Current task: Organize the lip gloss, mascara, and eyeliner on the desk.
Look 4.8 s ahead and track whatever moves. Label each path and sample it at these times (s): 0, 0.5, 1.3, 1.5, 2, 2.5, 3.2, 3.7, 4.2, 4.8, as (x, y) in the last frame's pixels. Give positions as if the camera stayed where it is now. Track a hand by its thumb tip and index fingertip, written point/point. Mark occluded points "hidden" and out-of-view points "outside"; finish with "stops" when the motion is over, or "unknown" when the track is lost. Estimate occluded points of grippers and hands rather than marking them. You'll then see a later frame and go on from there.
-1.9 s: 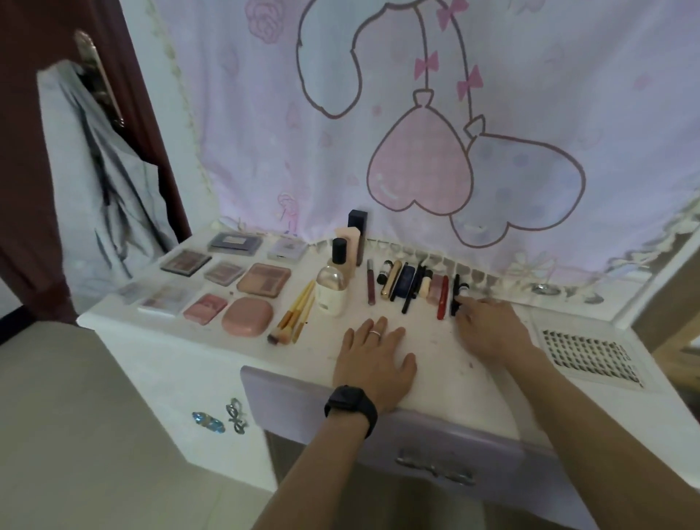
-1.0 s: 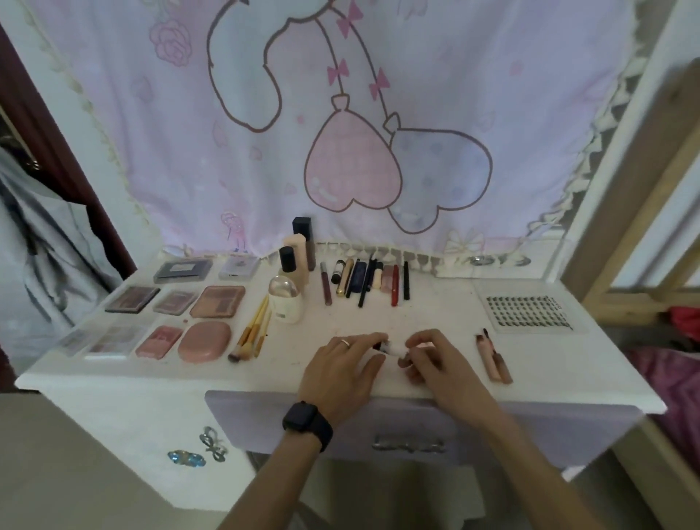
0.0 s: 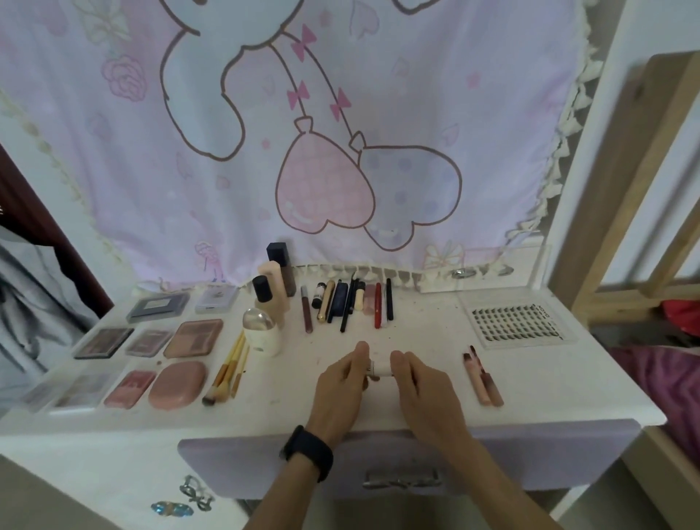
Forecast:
small white lip gloss bottle: (380, 368) (368, 347) (376, 365) (379, 364) (379, 365) (379, 364) (372, 358) (354, 345) (342, 332) (510, 332)
black lip gloss applicator cap: hidden (372, 333) (390, 364) (396, 362) (391, 362) (395, 362) (408, 355) (414, 346) (424, 341) (546, 342)
left hand: (366, 345)/(374, 378) (373, 354)/(378, 346) (372, 354)/(377, 358) (374, 353)/(377, 360) (372, 353)/(377, 356) (369, 351)/(377, 356) (355, 346)/(368, 356) (342, 340)/(355, 346) (337, 337)/(345, 335) (516, 329)/(505, 329)
right hand: (396, 357)/(397, 386) (395, 351)/(389, 365) (396, 352)/(391, 372) (391, 368)/(387, 349) (396, 350)/(392, 360) (402, 355)/(395, 357) (413, 358)/(406, 345) (417, 353)/(416, 339) (422, 352)/(423, 344) (536, 352)/(548, 347)

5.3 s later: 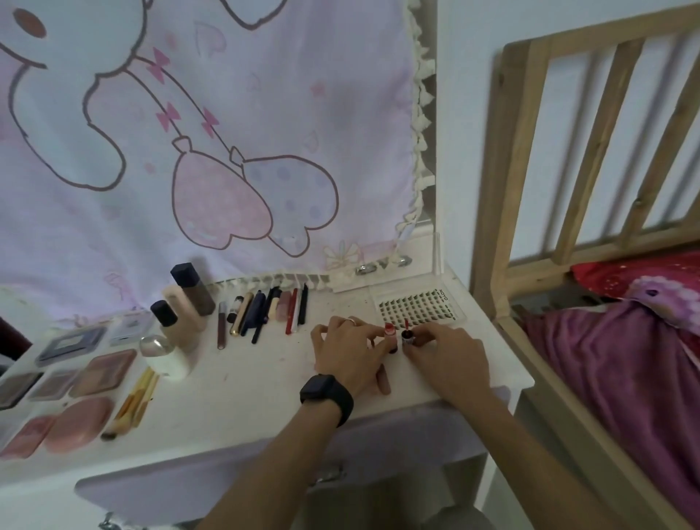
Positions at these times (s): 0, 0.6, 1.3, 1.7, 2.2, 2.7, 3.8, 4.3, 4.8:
black eyeliner pen: (303, 304) (303, 304) (303, 304) (303, 304) (323, 305) (276, 343) (251, 386) (232, 366) (226, 338)
black eyeliner cap: hidden hidden hidden hidden hidden hidden (272, 382) (281, 365) (293, 368)
left hand: (393, 333)/(386, 333) (391, 331)/(383, 341) (259, 370)/(255, 351) (230, 386)/(235, 362) (231, 388)/(235, 363) (227, 382)/(233, 361) (213, 388)/(221, 387) (198, 383)/(204, 372) (217, 359)/(222, 353)
right hand: (406, 337)/(411, 332) (404, 336)/(413, 333) (344, 372)/(341, 363) (299, 329)/(296, 312) (305, 318)/(321, 320) (284, 360)/(278, 367) (283, 369)/(270, 378) (292, 359)/(277, 361) (295, 364)/(291, 365)

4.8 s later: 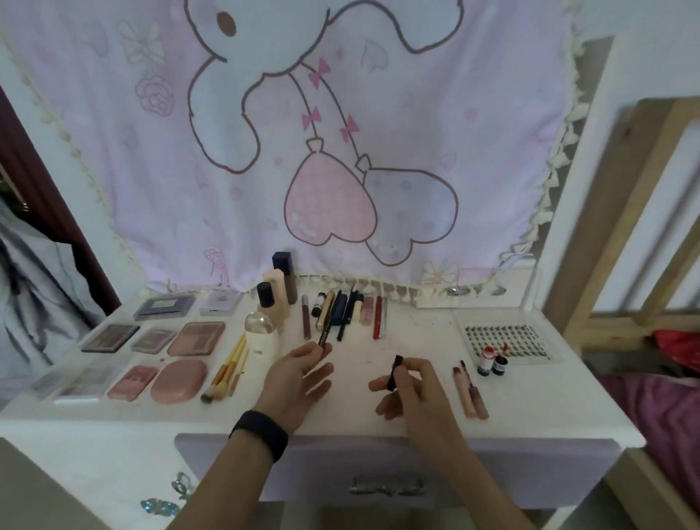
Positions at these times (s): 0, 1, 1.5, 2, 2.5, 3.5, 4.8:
black eyeliner pen: (326, 330) (449, 329) (458, 334) stops
black eyeliner cap: (395, 373) (551, 356) (551, 356) (531, 341) (449, 321) (462, 346) (454, 345)
left hand: (319, 348)/(322, 343) (457, 333)/(447, 337) (467, 333)/(448, 340) (498, 321)/(494, 323) (443, 327)/(447, 330) (459, 333)/(451, 340) (391, 329)/(372, 311)
right hand: (398, 369)/(393, 369) (551, 352)/(548, 345) (552, 355)/(552, 345) (539, 336)/(542, 334) (539, 367)/(537, 359) (538, 400)/(543, 384) (386, 412)/(383, 393)

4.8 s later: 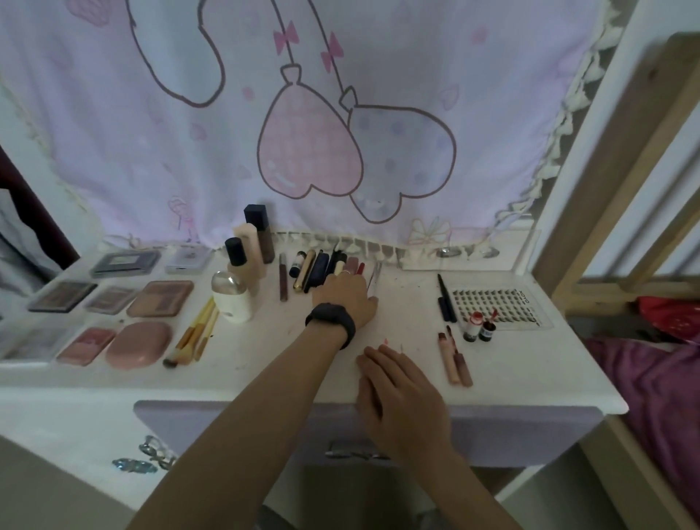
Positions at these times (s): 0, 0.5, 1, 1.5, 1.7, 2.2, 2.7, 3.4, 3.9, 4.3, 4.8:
silver mascara tube: (374, 279) (345, 316) (341, 339) (343, 347) (331, 338) (332, 335) (329, 336) (321, 333) (314, 333) (310, 329) (297, 321)
mascara wand with silver handle: hidden (381, 307) (361, 338) (363, 347) (364, 336) (370, 333) (374, 334) (379, 331) (379, 331) (383, 330) (385, 325)
left hand: (375, 292)/(356, 272) (317, 314)/(322, 313) (328, 330)/(339, 331) (337, 323)/(337, 359) (338, 323)/(343, 332) (337, 325)/(342, 329) (333, 323)/(337, 332) (322, 318)/(326, 336) (315, 316)/(317, 334) (311, 314)/(312, 331) (299, 307)/(295, 328)
right hand: (365, 379)/(363, 358) (362, 362)/(371, 337) (370, 324)/(369, 359) (370, 330)/(377, 365) (376, 326)/(368, 347) (374, 331)/(367, 330) (376, 333)/(375, 323) (388, 333)/(380, 325) (389, 332)/(382, 325) (394, 333)/(387, 325) (399, 332)/(394, 322)

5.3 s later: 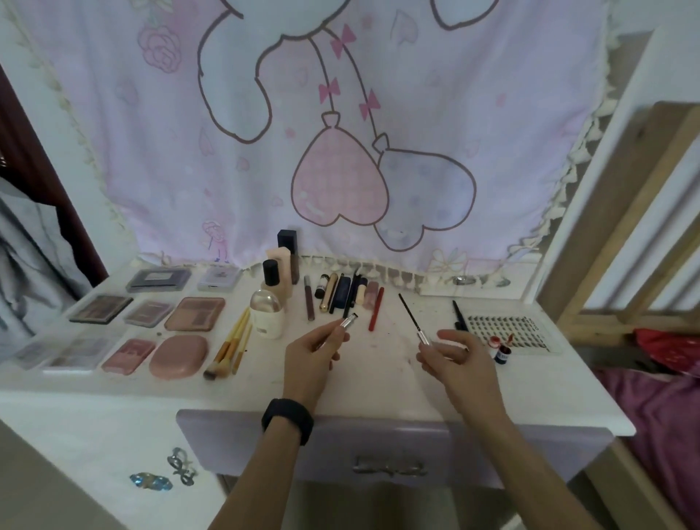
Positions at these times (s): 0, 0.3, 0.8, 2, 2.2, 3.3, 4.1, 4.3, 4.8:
silver mascara tube: (342, 327) (343, 330) (346, 339) (370, 334) (421, 319) (442, 312) (445, 319) (445, 318) (443, 324)
mascara wand with silver handle: (421, 333) (444, 313) (430, 308) (452, 325) stops
left hand: (338, 328)/(343, 322) (341, 330)/(346, 324) (348, 335)/(352, 327) (370, 333)/(374, 338) (425, 321)/(421, 324) (458, 317)/(439, 331) (461, 326)/(446, 336) (460, 325)/(447, 335) (432, 318)/(426, 318)
right hand: (425, 345)/(435, 338) (459, 316)/(458, 321) (442, 325)/(438, 324) (551, 377)/(555, 368) (544, 393)/(545, 390) (541, 396)/(546, 384) stops

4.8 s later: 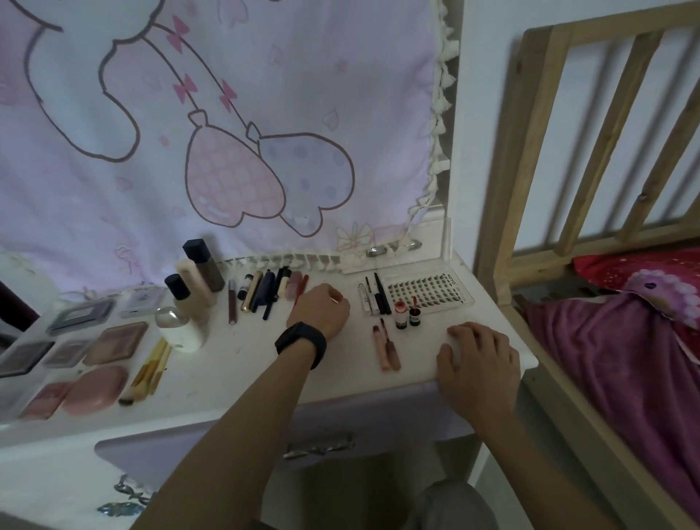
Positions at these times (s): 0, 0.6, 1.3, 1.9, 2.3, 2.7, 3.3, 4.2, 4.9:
red eyeliner pen: (301, 288) (289, 316) (282, 348) (296, 352) (297, 352) (298, 355) (299, 351) (298, 354) (277, 401)
left hand: (343, 297)/(340, 297) (278, 334)/(272, 337) (248, 363)/(257, 357) (265, 362)/(272, 359) (273, 347)/(279, 355) (273, 345)/(280, 369) (275, 345)/(284, 359) (278, 353)/(283, 360) (256, 387)/(230, 439)
right hand: (449, 349)/(454, 335) (333, 384)/(327, 367) (299, 353)/(313, 339) (308, 334)/(319, 365) (309, 337)/(316, 368) (308, 342)/(315, 369) (311, 347)/(305, 351) (304, 341)/(312, 364) (285, 364)/(309, 411)

